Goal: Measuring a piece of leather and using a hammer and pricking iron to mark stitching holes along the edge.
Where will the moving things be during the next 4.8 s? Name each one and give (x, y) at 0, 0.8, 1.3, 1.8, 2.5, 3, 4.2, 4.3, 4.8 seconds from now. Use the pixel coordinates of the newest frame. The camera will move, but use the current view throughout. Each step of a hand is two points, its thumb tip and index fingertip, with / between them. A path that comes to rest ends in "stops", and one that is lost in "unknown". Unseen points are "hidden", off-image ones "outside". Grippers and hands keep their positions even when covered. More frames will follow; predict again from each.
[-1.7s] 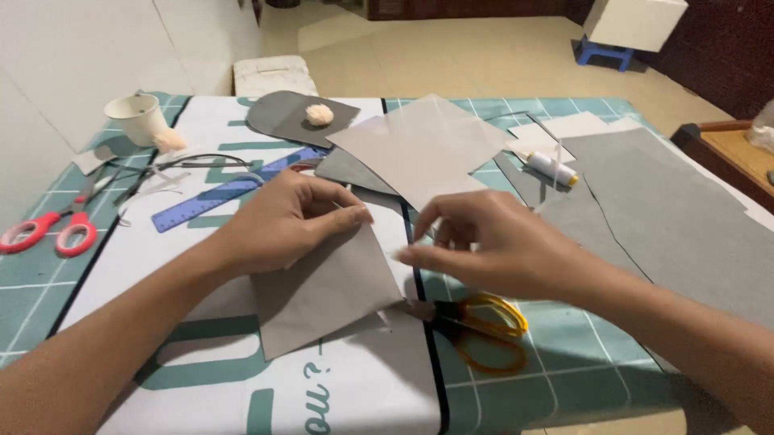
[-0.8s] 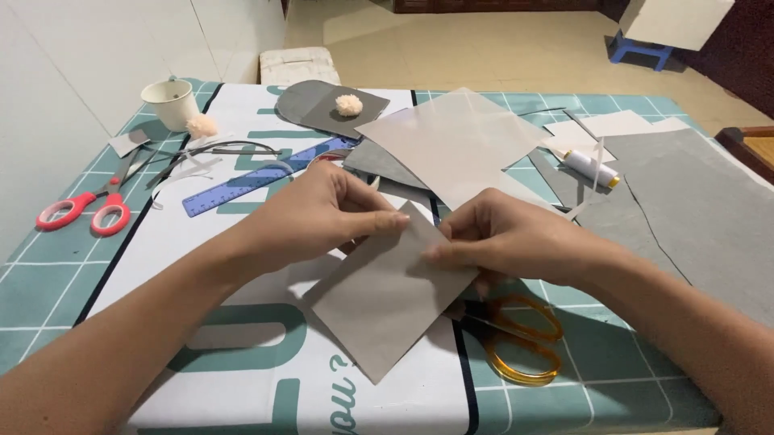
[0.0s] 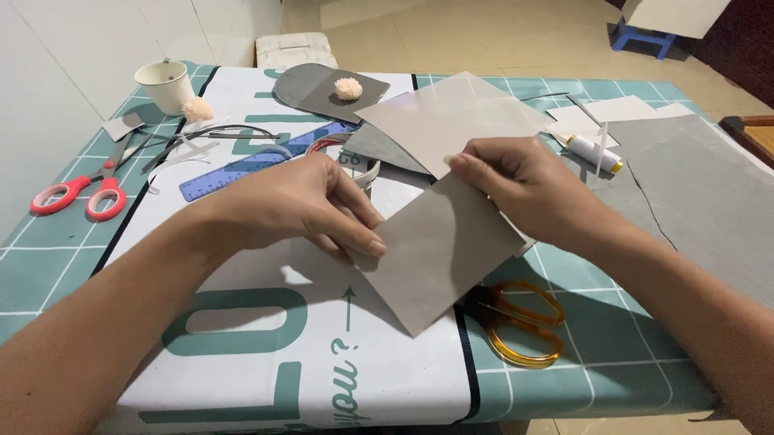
grey rectangular leather piece: (435, 248) (365, 249) (346, 270) (372, 291) (371, 296) (364, 289) (400, 237) (402, 239) (418, 237)
orange-handled scissors: (486, 308) (486, 308) (496, 308) (496, 272) stops
left hand: (381, 251)/(391, 236) (390, 179)/(377, 180) (383, 188)/(374, 214) (363, 212)/(376, 196) (342, 325)/(379, 250) (359, 380)/(411, 297) (388, 176)/(396, 177) (381, 161)/(396, 172) (390, 155)/(401, 155)
right hand: (457, 158)/(459, 196) (422, 246)/(399, 188) (415, 257)/(389, 174) (386, 332)/(347, 252) (394, 346)/(355, 218) (395, 355)/(366, 193) (420, 246)/(404, 214) (431, 237)/(415, 220) (439, 197)/(419, 199)

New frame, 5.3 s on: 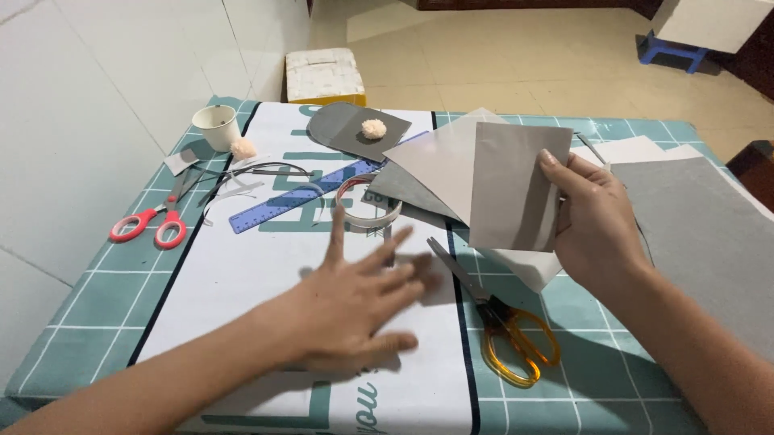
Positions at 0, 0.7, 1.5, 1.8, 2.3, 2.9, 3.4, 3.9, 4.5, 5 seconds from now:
grey rectangular leather piece: (519, 187) (481, 216) (415, 259) (416, 254) (353, 319) (354, 320) (346, 330) (348, 326) (339, 332) (339, 332)
metal pricking iron: (385, 238) (385, 238) (385, 238) (385, 238) (385, 238) (385, 238) (385, 238) (385, 238) (360, 262) (389, 265)
left hand: (426, 336)/(439, 262) (430, 202)/(415, 166) (359, 203)/(380, 168) (380, 228)/(397, 203) (348, 279)/(336, 281) (338, 216)/(335, 195) (348, 328)/(374, 289) (385, 260)/(376, 252) (331, 273)/(312, 286) (405, 293)/(398, 281)
right hand: (546, 155)/(531, 154) (513, 174)/(489, 171) (474, 221)/(446, 202) (474, 227)/(450, 203) (461, 243)/(453, 239) (452, 292)/(436, 267) (464, 286)/(435, 274) (467, 290)/(401, 296) (459, 265)/(404, 240) (558, 265)/(572, 260)

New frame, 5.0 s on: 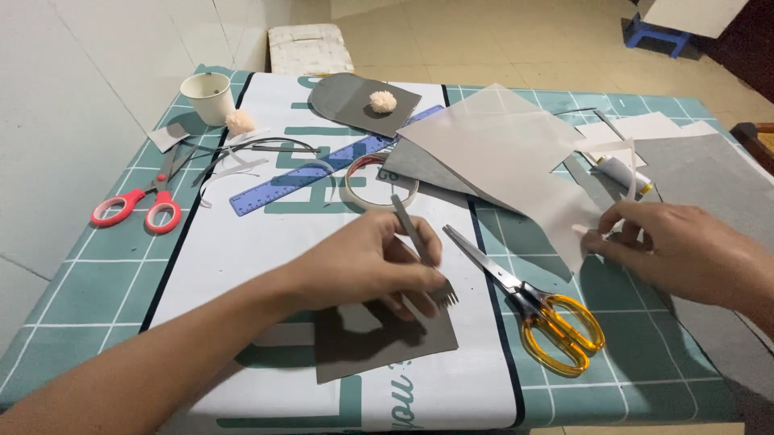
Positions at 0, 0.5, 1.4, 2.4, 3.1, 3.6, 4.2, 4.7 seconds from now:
grey rectangular leather piece: (382, 332) (382, 332) (382, 332) (386, 330) (389, 331) (390, 333) (389, 338) (407, 345)
metal pricking iron: (423, 249) (432, 259) (363, 162) (380, 252) (381, 250) (379, 248) (424, 302) (367, 263)
small black hammer: hidden hidden hidden (481, 190) (500, 203) (512, 197) (513, 206) (524, 199)
orange pencil: (627, 249) (610, 252) hidden hidden (577, 300) stops
left hand: (446, 279)/(436, 265) (450, 281)/(452, 289) (382, 158)/(388, 184) (399, 293)/(379, 270) (404, 301)/(382, 267) (402, 293)/(384, 279) (429, 349)/(446, 303) (394, 279)/(323, 272)
right hand: (590, 246)/(601, 241) (623, 258)/(605, 232) (588, 273)/(575, 249) (497, 214)/(477, 205) (511, 148)/(499, 126) (491, 204)/(480, 170) (494, 223)/(482, 171) (503, 214)/(494, 161)

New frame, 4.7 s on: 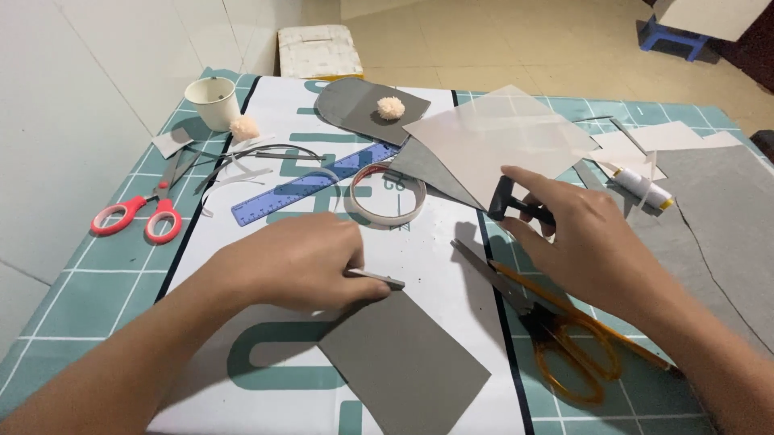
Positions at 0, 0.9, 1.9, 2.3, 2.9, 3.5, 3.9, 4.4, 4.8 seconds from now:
grey rectangular leather piece: (405, 365) (418, 344) (412, 332) (410, 330) (411, 330) (411, 332) (408, 332) (401, 340) (396, 340)
metal pricking iron: (366, 277) (385, 234) (401, 216) (401, 218) (399, 218) (403, 219) (414, 227) (412, 225) (418, 232)
small black hammer: (532, 211) hidden (508, 224) (506, 223) (507, 225) (508, 225) (502, 230) (502, 240) (510, 230)
left hand: (394, 292)/(320, 285) (411, 250)/(389, 277) (408, 201)/(419, 235) (409, 206)/(418, 239) (410, 208)/(417, 241) (414, 210)/(421, 243) (422, 222)/(432, 249) (427, 230)/(435, 250) (430, 227)/(435, 258)
right hand: (509, 227)/(501, 171) (488, 239)/(485, 162) (455, 316)/(456, 237) (455, 317)/(457, 236) (457, 321)/(455, 236) (457, 320)/(455, 235) (458, 357)/(449, 239) (454, 377)/(458, 254) (455, 366)/(463, 240)

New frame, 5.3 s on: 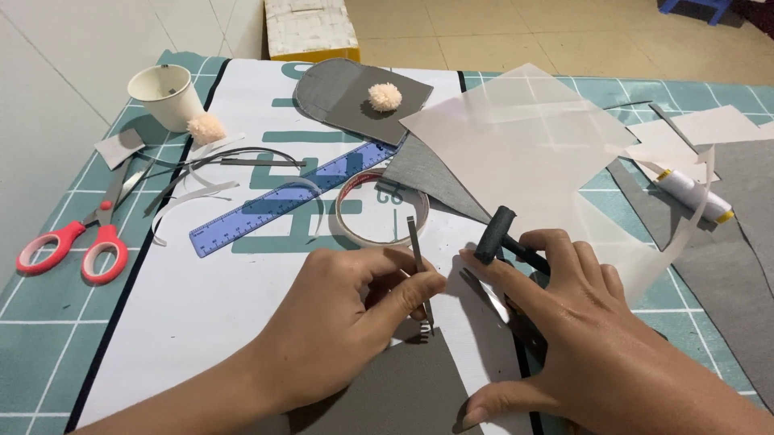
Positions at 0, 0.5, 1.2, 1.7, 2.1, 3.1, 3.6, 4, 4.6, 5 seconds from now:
grey rectangular leather piece: (389, 396) (384, 393) (387, 402) (378, 426) (378, 426) (374, 424) (377, 429) (387, 415) (387, 411) (387, 409)
metal pricking iron: (421, 277) (417, 276) (447, 288) (468, 291) (477, 299) (489, 348) (410, 257) (407, 272) (409, 266) (413, 272)
small black hammer: (526, 255) (524, 255) (523, 257) (574, 239) (577, 228) (584, 271) (573, 238) (533, 269) stops
left hand: (438, 280)/(440, 294) (437, 270)/(438, 303) (469, 308)/(450, 308) (472, 323)/(451, 320) (448, 300)/(453, 284) (428, 342)/(444, 310) (445, 289)/(446, 293) (436, 280)/(406, 327) (439, 278)/(401, 325) (439, 281)/(396, 328)
right hand: (464, 416)/(462, 256) (459, 420)/(462, 258) (465, 414)/(464, 264) (488, 293)/(474, 259) (491, 295)/(492, 275) (482, 365)/(475, 337) (481, 375)/(474, 254) (461, 414)/(481, 283) (462, 413)/(485, 288) (462, 413)/(485, 290)

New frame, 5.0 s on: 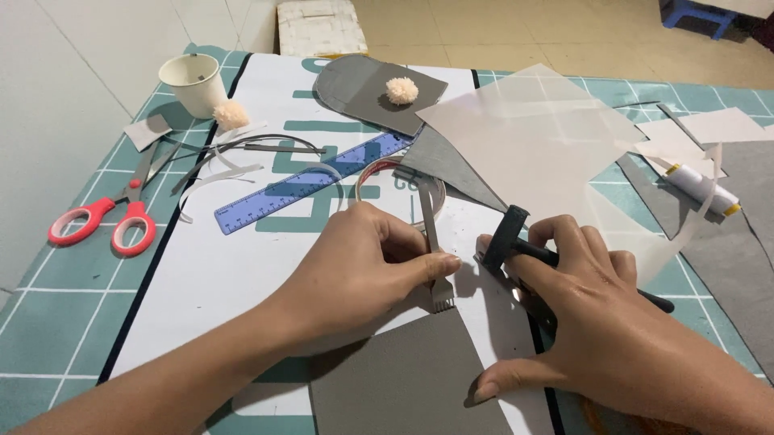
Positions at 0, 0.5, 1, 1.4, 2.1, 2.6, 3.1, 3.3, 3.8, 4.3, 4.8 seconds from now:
grey rectangular leather piece: (405, 384) (406, 385) (404, 387) (409, 384) (408, 405) stops
metal pricking iron: (434, 250) (435, 249) (438, 249) (463, 269) (458, 282) (456, 275) (454, 273) (453, 275) (454, 277) (458, 275) (448, 273)
small black hammer: (548, 257) (547, 258) (547, 256) (546, 256) (585, 223) (607, 207) (560, 220) (559, 227) (571, 220) (582, 206) (475, 242)
left hand: (458, 260)/(418, 302) (460, 262)/(397, 295) (462, 263)/(390, 289) (480, 299)/(424, 312) (470, 307)/(425, 321) (473, 305)/(431, 315) (469, 306)/(443, 304) (470, 310)/(444, 310) (473, 310)/(448, 306) (474, 306)/(442, 301) (474, 301)/(465, 301)
right hand: (476, 395)/(498, 278) (473, 393)/(494, 276) (476, 392)/(496, 276) (477, 390)/(498, 283) (584, 261)/(554, 259) (597, 243)/(564, 197) (622, 232)/(588, 208) (626, 239)/(584, 203) (642, 233)/(600, 206) (621, 235)/(576, 221) (450, 344)/(495, 263)

